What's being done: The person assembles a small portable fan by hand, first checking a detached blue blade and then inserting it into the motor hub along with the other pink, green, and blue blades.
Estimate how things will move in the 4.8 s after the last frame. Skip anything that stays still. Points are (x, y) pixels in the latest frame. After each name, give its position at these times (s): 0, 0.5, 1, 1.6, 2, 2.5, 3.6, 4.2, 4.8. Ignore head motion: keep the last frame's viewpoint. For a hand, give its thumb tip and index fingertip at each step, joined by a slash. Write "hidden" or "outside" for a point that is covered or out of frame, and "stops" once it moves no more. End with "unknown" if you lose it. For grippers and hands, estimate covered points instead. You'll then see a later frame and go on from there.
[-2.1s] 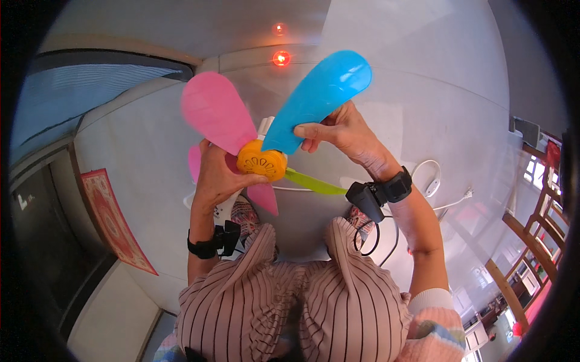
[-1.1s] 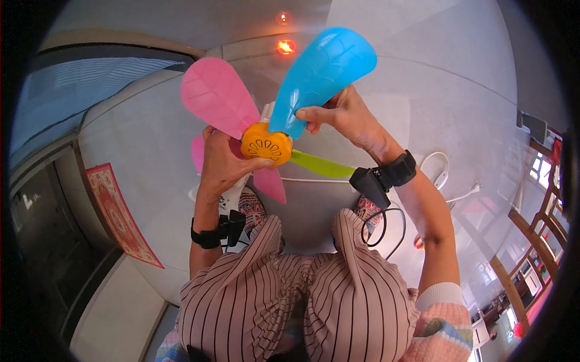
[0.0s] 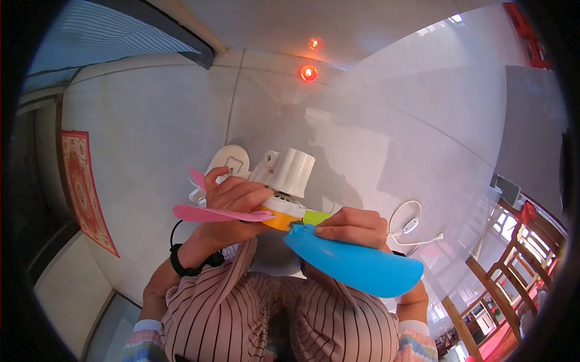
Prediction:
small fan with pink and green blades: (283, 208) (287, 206) (287, 202) (287, 197) (288, 193) (287, 185) (278, 172) (281, 171) (267, 172)
blue fan blade: (355, 264) (364, 235) (360, 172) (373, 186) (376, 189) (375, 186) (375, 166) (370, 180) (362, 177)
left hand: (275, 217)/(270, 196) (282, 218)/(277, 193) (284, 220)/(277, 194) (283, 222)/(276, 185) (284, 218)/(276, 179) (287, 214)/(275, 171) (275, 200)/(270, 158) (281, 198)/(273, 156) (264, 199)/(257, 156)
right hand: (322, 251)/(321, 233) (325, 235)/(328, 223) (314, 215)/(320, 198) (313, 217)/(318, 199) (317, 210)/(314, 197) (318, 203)/(316, 194) (318, 196)/(321, 180) (312, 190)/(314, 183) (302, 196)/(304, 183)

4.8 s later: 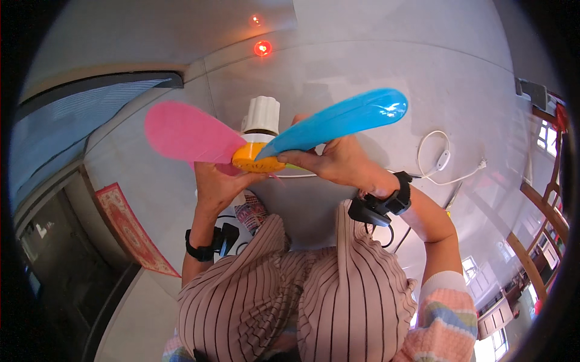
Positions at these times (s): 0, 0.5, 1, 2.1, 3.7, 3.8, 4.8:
small fan with pink and green blades: (257, 151) (256, 147) (271, 159) (284, 169) (242, 172) (240, 172) (223, 172)
blue fan blade: (337, 120) (338, 124) (353, 183) (355, 234) (248, 256) (242, 257) (197, 255)
left hand: (264, 177)/(242, 141) (263, 173)/(241, 139) (274, 180)/(251, 152) (283, 199)/(267, 165) (241, 186)/(214, 161) (237, 185)/(213, 161) (218, 196)/(211, 190)
right hand: (280, 161)/(276, 148) (285, 155)/(281, 144) (309, 180)/(305, 168) (320, 211)/(308, 189) (257, 217)/(246, 206) (252, 218)/(241, 206) (231, 216)/(218, 198)

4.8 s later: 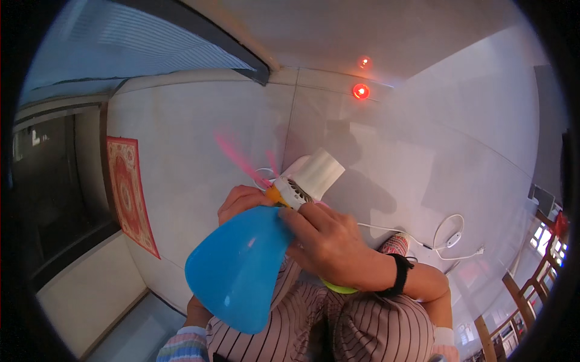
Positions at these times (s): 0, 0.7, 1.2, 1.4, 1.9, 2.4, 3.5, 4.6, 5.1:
blue fan blade: (237, 265) (238, 274) (249, 276) (247, 276) (250, 277) (246, 278) (255, 278) (242, 275) (230, 269)
left hand: (275, 213)/(271, 204) (277, 216)/(267, 208) (286, 219)/(276, 207) (285, 218)/(275, 206) (285, 220)/(275, 216) (286, 219)/(276, 209) (285, 218)/(276, 207) (274, 213)/(263, 198) (259, 175)/(267, 168)
right hand: (295, 240)/(293, 221) (316, 219)/(316, 207) (306, 216)/(318, 206) (303, 212)/(313, 204) (339, 194)/(329, 181) (328, 237)/(300, 214) (295, 212)/(291, 175) (378, 201)/(367, 186) (322, 231)/(312, 187)

